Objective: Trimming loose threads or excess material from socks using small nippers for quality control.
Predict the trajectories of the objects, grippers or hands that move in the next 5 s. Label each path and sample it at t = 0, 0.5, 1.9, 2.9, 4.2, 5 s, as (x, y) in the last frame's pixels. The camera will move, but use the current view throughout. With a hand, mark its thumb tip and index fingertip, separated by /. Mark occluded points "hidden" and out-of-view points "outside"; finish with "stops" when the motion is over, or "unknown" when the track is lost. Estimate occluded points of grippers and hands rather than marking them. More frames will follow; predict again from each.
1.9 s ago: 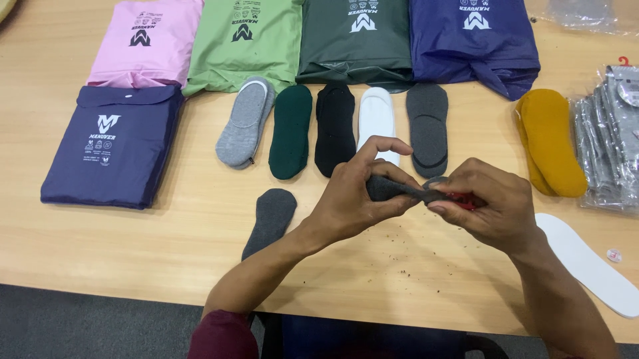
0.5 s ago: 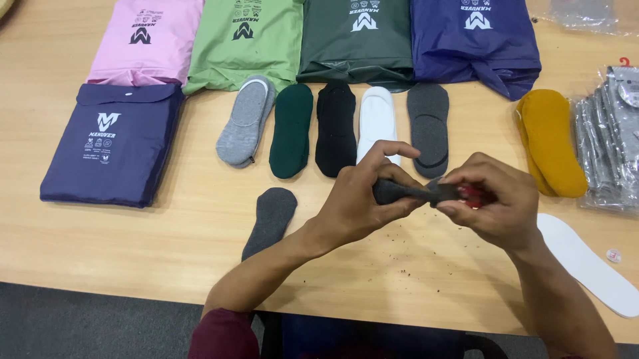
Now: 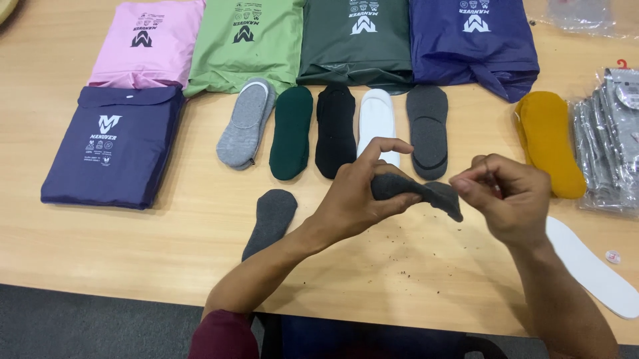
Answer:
dark gray no-show sock: (417, 190) (393, 178) (411, 187) (419, 183) (430, 192) (430, 201)
red thread nippers: (491, 186) (472, 193) (461, 199) (460, 173) (454, 183) (454, 186)
left hand: (420, 203)/(410, 156) (415, 189)/(412, 180) (425, 196)/(420, 169) (411, 175)/(412, 169) (420, 191)/(420, 185) (423, 198)/(425, 189)
right hand: (454, 182)/(460, 186) (430, 196)/(435, 187) (432, 188)/(433, 201) (459, 182)/(455, 175) (455, 183)/(446, 190) (453, 187)/(446, 196)

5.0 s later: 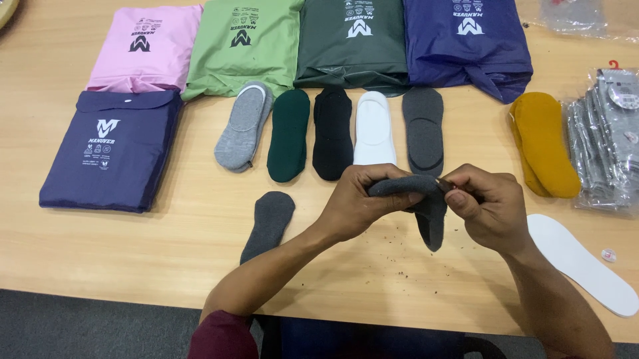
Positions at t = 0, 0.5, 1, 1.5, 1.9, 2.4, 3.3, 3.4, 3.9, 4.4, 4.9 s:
dark gray no-show sock: (426, 201) (416, 205) (413, 211) (408, 216) (407, 223) (404, 226) (398, 231) (395, 233) (402, 222) (402, 223) (400, 228)
red thread nippers: (449, 186) (449, 185) (453, 192) (453, 197) (457, 200) (460, 208) (459, 203) (453, 204) (458, 195) (457, 198) (456, 203)
left hand: (419, 199)/(421, 190) (415, 189)/(421, 180) (418, 198)/(423, 186) (420, 204)/(426, 189) (422, 211)/(426, 199) (420, 218)/(427, 208) (419, 217)/(423, 210) (422, 217)/(418, 216) (416, 199)/(419, 196) (418, 204)/(421, 201) (421, 212)/(422, 209)
right hand: (449, 188)/(442, 197) (454, 192)/(441, 194) (444, 198)/(443, 201) (443, 201)/(444, 208) (438, 209)/(439, 207) (436, 212)/(440, 215) (429, 224)/(435, 195) (424, 210)/(430, 197) (434, 199)/(439, 190) (433, 204)/(444, 193) (428, 208)/(442, 202)

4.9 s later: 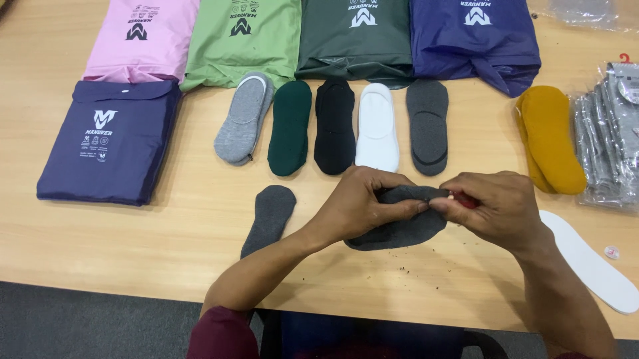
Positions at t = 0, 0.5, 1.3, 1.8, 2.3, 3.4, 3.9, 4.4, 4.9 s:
dark gray no-show sock: (404, 223) (398, 224) (355, 206) (400, 229) (425, 201) (419, 189) (417, 189) (420, 195) (420, 200)
red thread nippers: (461, 198) (460, 202) (491, 188) (475, 190) (482, 175) (467, 176) (481, 174) (481, 187) (478, 192)
left hand: (426, 208)/(427, 205) (429, 206)/(423, 210) (388, 130)/(385, 168) (429, 162)/(448, 186) (415, 175)/(411, 148) (416, 179)/(423, 159) (410, 179)/(416, 158) (412, 187)/(422, 173) (417, 189)/(423, 177)
right hand: (433, 204)/(448, 197) (424, 208)/(433, 185) (446, 185)/(453, 147) (436, 186)/(440, 180) (452, 176)/(470, 148) (437, 174)/(439, 160) (460, 182)/(459, 156) (452, 203)/(456, 178) (449, 209)/(455, 178)

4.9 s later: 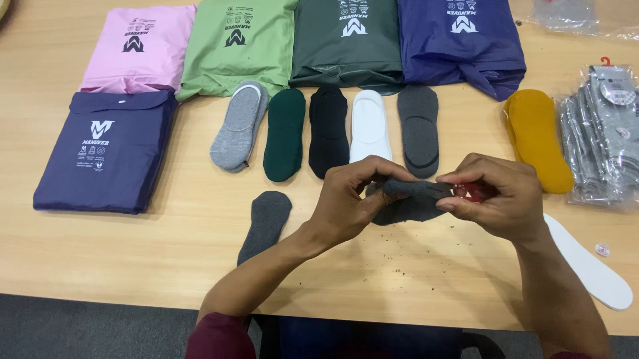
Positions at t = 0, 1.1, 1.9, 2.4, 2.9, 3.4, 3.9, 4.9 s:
dark gray no-show sock: (409, 200) (414, 215) (412, 220) (412, 220) (413, 207) (424, 205) (414, 210) (412, 196)
red thread nippers: (465, 191) (463, 198) (457, 201) (453, 202) (476, 180) (485, 171) (463, 180) (475, 173)
left hand: (406, 190)/(411, 178) (417, 201)/(417, 186) (419, 206)/(419, 194) (418, 206)/(420, 193) (412, 187)/(407, 172) (411, 193)/(415, 168) (412, 191)/(415, 155) (408, 186)/(407, 166)
right hand: (438, 209)/(443, 179) (429, 213)/(436, 185) (425, 212)/(432, 191) (421, 215)/(431, 194) (447, 202)/(465, 176) (446, 174)/(464, 174) (432, 194)/(437, 162) (451, 188)/(459, 155)

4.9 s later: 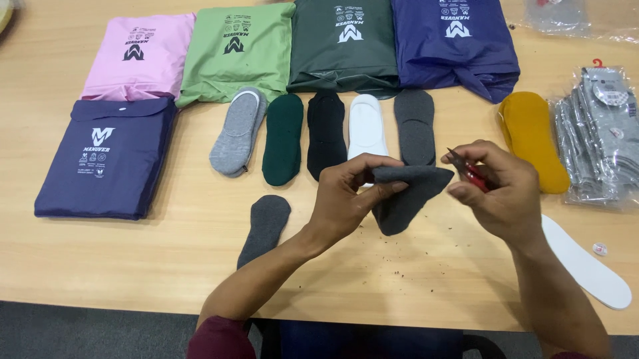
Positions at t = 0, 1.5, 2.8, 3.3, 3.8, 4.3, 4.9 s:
dark gray no-show sock: (407, 197) (409, 213) (409, 227) (412, 226) (411, 226) (410, 230) (410, 232)
red thread nippers: (469, 174) (476, 191) (465, 193) (464, 191) (458, 198) (455, 204) (452, 209)
left hand: (403, 187)/(403, 168) (413, 202)/(414, 184) (419, 212)/(412, 197) (420, 214)/(415, 198) (423, 217)/(421, 200) stops
right hand: (446, 189)/(454, 157) (441, 200)/(455, 183) (429, 201)/(443, 186) (430, 202)/(441, 182) (427, 211)/(433, 189) (419, 213)/(426, 194) (420, 213)/(426, 202)

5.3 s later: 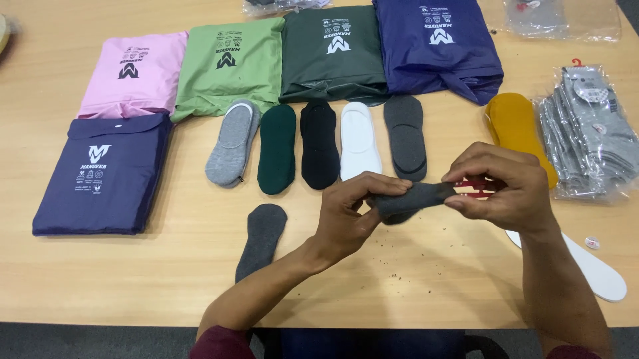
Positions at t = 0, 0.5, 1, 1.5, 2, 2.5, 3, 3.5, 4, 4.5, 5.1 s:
dark gray no-show sock: (405, 200) (400, 204) (401, 212) (396, 217) (393, 217) (394, 213) (398, 208) (393, 200) stops
red thread nippers: (472, 188) (458, 198) (447, 203) (440, 206) (435, 209) (439, 210) (446, 203) (469, 190) (470, 179) (464, 184) (466, 188)
left hand: (400, 203)/(403, 191) (395, 199)/(402, 188) (403, 207)/(407, 190) (406, 211)/(409, 194) (407, 213)/(412, 198) (405, 215)/(413, 196) (392, 213)/(405, 195) (397, 201)/(403, 184) (390, 186)/(390, 172) (389, 188)/(393, 173) (390, 191)/(394, 178)
right hand: (441, 202)/(446, 179) (429, 218)/(435, 191) (419, 216)/(427, 195) (411, 218)/(419, 200) (408, 223)/(413, 204) (409, 214)/(415, 208) (413, 232)/(422, 196) (434, 189)/(440, 198) (444, 199)/(460, 169) (440, 202)/(449, 178) (437, 205)/(445, 184)

